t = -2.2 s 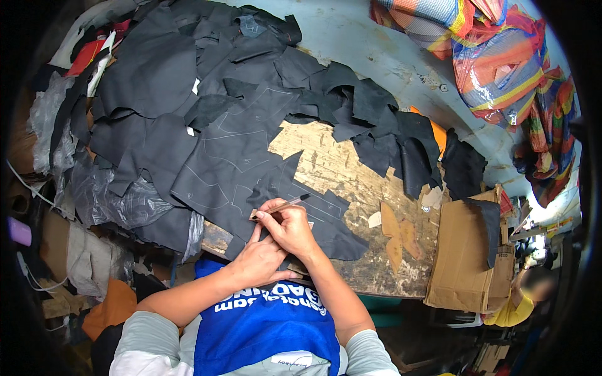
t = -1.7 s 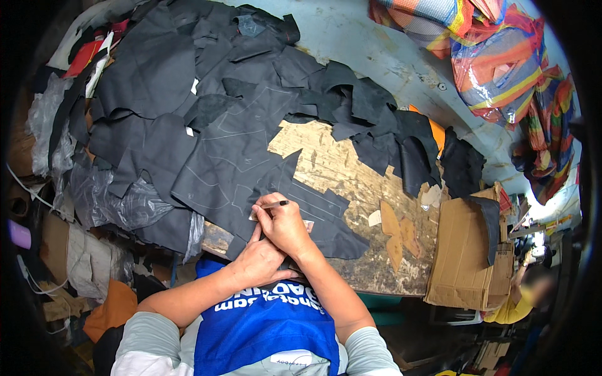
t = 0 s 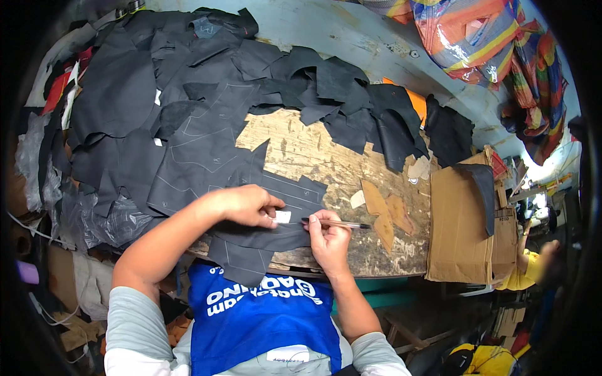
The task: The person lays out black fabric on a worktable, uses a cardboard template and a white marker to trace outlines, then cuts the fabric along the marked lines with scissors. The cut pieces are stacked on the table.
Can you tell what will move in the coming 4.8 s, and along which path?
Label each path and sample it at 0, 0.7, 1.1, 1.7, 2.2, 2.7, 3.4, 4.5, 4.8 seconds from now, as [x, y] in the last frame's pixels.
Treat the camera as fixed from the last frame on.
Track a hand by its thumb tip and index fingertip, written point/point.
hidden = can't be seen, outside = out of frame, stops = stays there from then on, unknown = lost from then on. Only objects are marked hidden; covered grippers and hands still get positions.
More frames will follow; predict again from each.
marking pen: [339, 224] [304, 217] [311, 252] [296, 251] [302, 250] [311, 254] [243, 217] [304, 251] [272, 244]
rectangular cardboard strip template: [280, 217] [241, 205] [254, 237] [249, 233] [252, 234] [254, 233] [228, 229] [267, 235] [239, 231]
left hand: [275, 217]/[277, 208] [225, 215]/[227, 205] [240, 247]/[243, 231] [266, 285]/[268, 253] [271, 284]/[267, 252] [271, 283]/[268, 250] [270, 283]/[269, 252] [274, 260]/[264, 243] [283, 204]/[274, 213]
right hand: [309, 216]/[309, 218] [284, 211]/[286, 211] [289, 230]/[290, 224] [280, 245]/[285, 235] [286, 243]/[289, 233] [288, 232]/[285, 224] [222, 222]/[226, 220] [285, 240]/[286, 239] [245, 244]/[247, 239]

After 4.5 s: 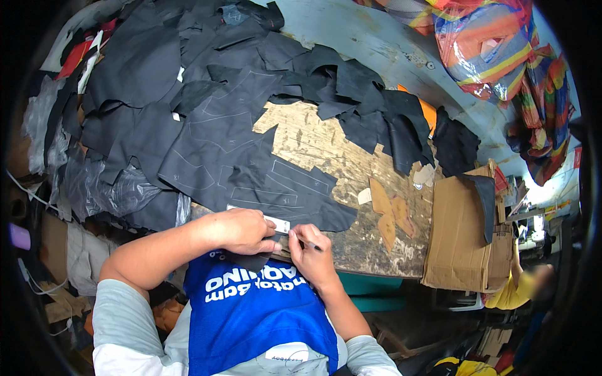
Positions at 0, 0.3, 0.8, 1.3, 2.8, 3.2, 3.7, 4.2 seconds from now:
marking pen: [309, 243] [279, 232] [272, 232] [317, 233] [347, 232] [369, 238] [449, 203] [486, 200]
rectangular cardboard strip template: [274, 224] [246, 217] [245, 216] [253, 225] [249, 243] [249, 249] [259, 223] [258, 211]
long black fabric offcut: [277, 199] [277, 199] [277, 199] [277, 199] [300, 207] [324, 201] [388, 197] [424, 188]
left hand: [278, 248]/[268, 232] [294, 194]/[281, 204] [297, 193]/[277, 212] [263, 272]/[267, 244] [247, 253]/[254, 241] [247, 252]/[247, 244] [254, 224]/[259, 209] [270, 263]/[274, 242]
right hand: [291, 230]/[293, 230] [252, 229]/[254, 225] [250, 228]/[254, 225] [289, 225]/[287, 225] [335, 221]/[351, 209] [357, 209]/[368, 197] [438, 187]/[445, 173] [472, 179]/[481, 163]

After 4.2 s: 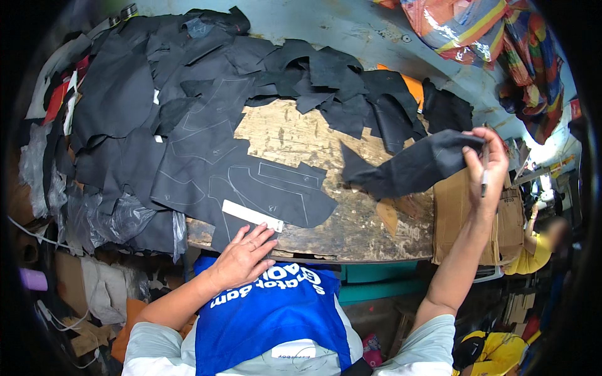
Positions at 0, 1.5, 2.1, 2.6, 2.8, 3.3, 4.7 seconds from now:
marking pen: [484, 169] hidden hidden [419, 178] [314, 182] [323, 166] hidden
rectangular cardboard strip template: [253, 216] [271, 197] [268, 197] [264, 207] [250, 219] [265, 230] [293, 202]
black sheet with strip outlines: [209, 164] [209, 164] [209, 164] [209, 164] [221, 162] [274, 169] [527, 184]
long black fabric offcut: [414, 166] [537, 188] hidden hidden hidden hidden hidden
curved black fabric scrap: [485, 168] [485, 168] [502, 170] hidden hidden hidden hidden
left hand: [272, 265]/[274, 244] [277, 209]/[282, 203] [275, 211]/[280, 204] [266, 214]/[268, 201] [252, 225]/[252, 211] [261, 236]/[264, 225] [288, 208]/[294, 194]
right hand: [466, 148]/[473, 131] [566, 204]/[571, 213] [516, 175]/[519, 174] [419, 160]/[417, 148] [295, 174]/[307, 154] [314, 175]/[316, 160] [555, 201]/[555, 202]

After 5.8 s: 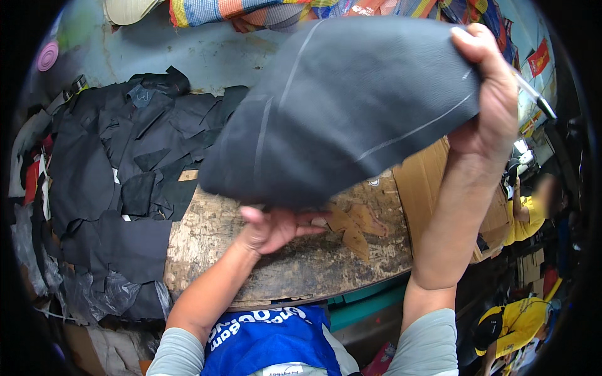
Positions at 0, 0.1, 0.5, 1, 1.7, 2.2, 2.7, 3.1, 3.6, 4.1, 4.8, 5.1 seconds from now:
marking pen: [531, 92] [498, 88] [349, 320] [316, 258] [271, 219] [265, 203] [286, 202] [282, 200] [274, 211] [316, 198] [254, 202] [258, 203]
rectangular cardboard strip template: hidden hidden [246, 213] [246, 213] [246, 213] [247, 204] [265, 194] [273, 184] [254, 222] [260, 220] [242, 220] [242, 220]
black sheet with curved outlines: [343, 108] [299, 126] [205, 230] [205, 263] [171, 240] [165, 228] [166, 218] [166, 222] stops
left hand: [246, 211]/[296, 177] [174, 189]/[243, 145] [121, 250]/[114, 205] [132, 254]/[131, 235] [254, 298]/[247, 263] [231, 295]/[230, 249] [219, 285]/[215, 251] [291, 280]/[281, 243] [291, 278]/[280, 242] [299, 265]/[277, 226] [298, 263]/[286, 230] [298, 262]/[283, 229]
right hand: [459, 37]/[459, 32] [428, 39]/[439, 41] [316, 328]/[323, 310] [298, 265]/[309, 249] [265, 215]/[272, 200] [269, 202]/[272, 193] [281, 201]/[290, 188] [279, 196]/[287, 182] [266, 216]/[264, 205] [289, 196]/[285, 195] [239, 214]/[242, 214] [244, 211]/[247, 212]

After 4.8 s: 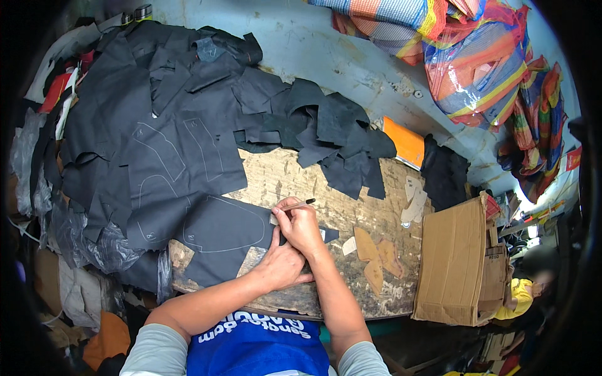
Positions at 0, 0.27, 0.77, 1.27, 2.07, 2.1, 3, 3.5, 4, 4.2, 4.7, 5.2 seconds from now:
marking pen: [295, 205] [299, 208] [351, 230] [297, 228] [342, 243] [341, 244] [316, 271] [375, 289] [393, 266] [397, 278] [435, 258] [371, 258]
rectangular cardboard strip template: [276, 219] [276, 218] [303, 227] [308, 232] [280, 253] [279, 255] [300, 240] [404, 182] stops
black sheet with curved outlines: [188, 193] [188, 193] [188, 193] [188, 193] [188, 193] [188, 193] [188, 193] [190, 190] [191, 190] [187, 192] [186, 205] [204, 213]
brown leaf-shaped template: [375, 275] [375, 275] [375, 275] [375, 275] [375, 275] [375, 275] [375, 275] [379, 271] [385, 213] stops
stained brown angular template: [390, 258] [390, 258] [390, 258] [390, 258] [390, 258] [390, 258] [390, 258] [390, 258] [382, 254] [386, 264] [415, 242] [414, 200]
left hand: [315, 278]/[313, 242] [315, 278]/[311, 241] [320, 258]/[304, 238] [331, 199]/[314, 212] [290, 294]/[292, 264] [289, 296]/[292, 266] [268, 280]/[269, 257] [236, 279]/[232, 254] [238, 271]/[237, 244] [238, 267]/[241, 233] [255, 261]/[256, 236] [298, 284]/[297, 248]
right hand: [275, 211]/[278, 212] [282, 210]/[284, 213] [329, 225]/[329, 229] [275, 224]/[278, 224] [320, 232]/[321, 234] [320, 232]/[321, 235] [317, 256]/[321, 253] [362, 287]/[380, 284] [386, 264]/[402, 261] [384, 276]/[400, 273] [414, 245]/[427, 245] [353, 256]/[363, 249]

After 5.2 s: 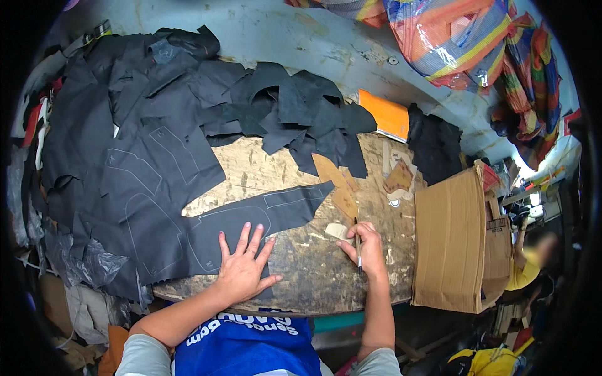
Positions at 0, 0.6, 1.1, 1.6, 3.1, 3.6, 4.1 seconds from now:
marking pen: [358, 244] [319, 242] [315, 217] [330, 209] [336, 198] [336, 209] [336, 221]
small white and brown template: [337, 231] [295, 228] [292, 219] [286, 220] [297, 216] [295, 213] [274, 249]
left hand: [280, 279]/[274, 242] [240, 301]/[246, 279] [279, 243]/[284, 223] [309, 270]/[299, 231] [299, 200]/[299, 192] [297, 192]/[299, 191] [271, 265]/[275, 240]
right hand: [339, 244]/[348, 235] [308, 225]/[308, 218] [298, 208]/[312, 196] [302, 206]/[298, 202] [313, 197]/[313, 202] [281, 224]/[285, 222] [311, 213]/[308, 216]

